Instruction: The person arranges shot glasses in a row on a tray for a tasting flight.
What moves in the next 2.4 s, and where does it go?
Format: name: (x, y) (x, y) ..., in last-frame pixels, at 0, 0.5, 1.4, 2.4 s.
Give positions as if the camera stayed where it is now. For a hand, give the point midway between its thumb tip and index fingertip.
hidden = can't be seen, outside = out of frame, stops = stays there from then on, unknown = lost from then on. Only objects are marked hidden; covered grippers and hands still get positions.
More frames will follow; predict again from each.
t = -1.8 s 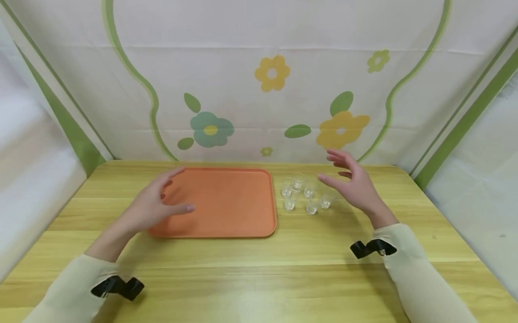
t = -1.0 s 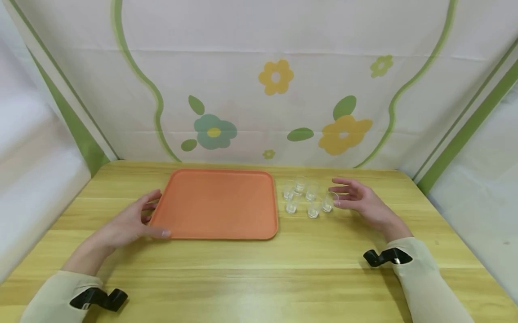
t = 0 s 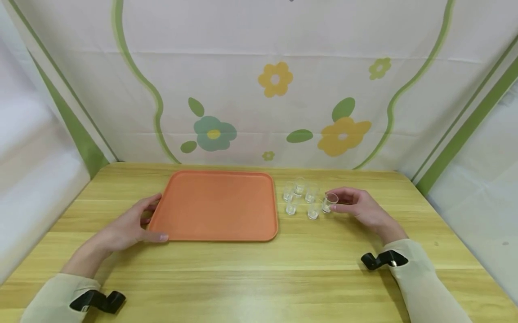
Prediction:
clear shot glass: (329, 204) (331, 201) (328, 185) (284, 171)
right hand: (330, 201) (332, 197) (328, 182) (280, 169)

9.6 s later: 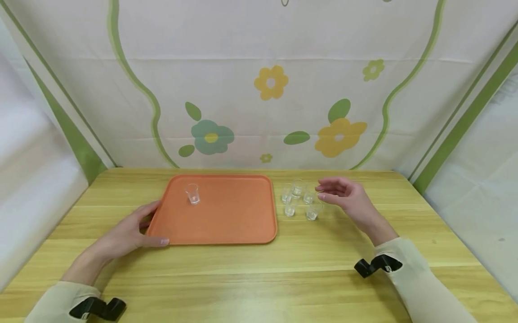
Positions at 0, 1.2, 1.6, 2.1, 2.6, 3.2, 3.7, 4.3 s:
clear shot glass: (313, 210) (313, 210) (313, 210) (315, 207) (314, 203) (301, 192) (277, 185) (258, 184)
right hand: (320, 190) (314, 210) (313, 209) (314, 206) (314, 202) (299, 191) (274, 184) (253, 184)

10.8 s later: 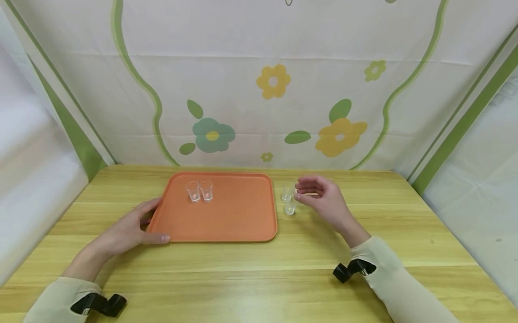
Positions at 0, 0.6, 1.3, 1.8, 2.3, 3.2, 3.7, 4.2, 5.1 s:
clear shot glass: (291, 205) (291, 205) (291, 204) (291, 204) (292, 202) (289, 202) (281, 199) (262, 193) (231, 189)
right hand: (297, 188) (294, 198) (289, 205) (290, 204) (290, 201) (286, 201) (278, 197) (258, 193) (225, 189)

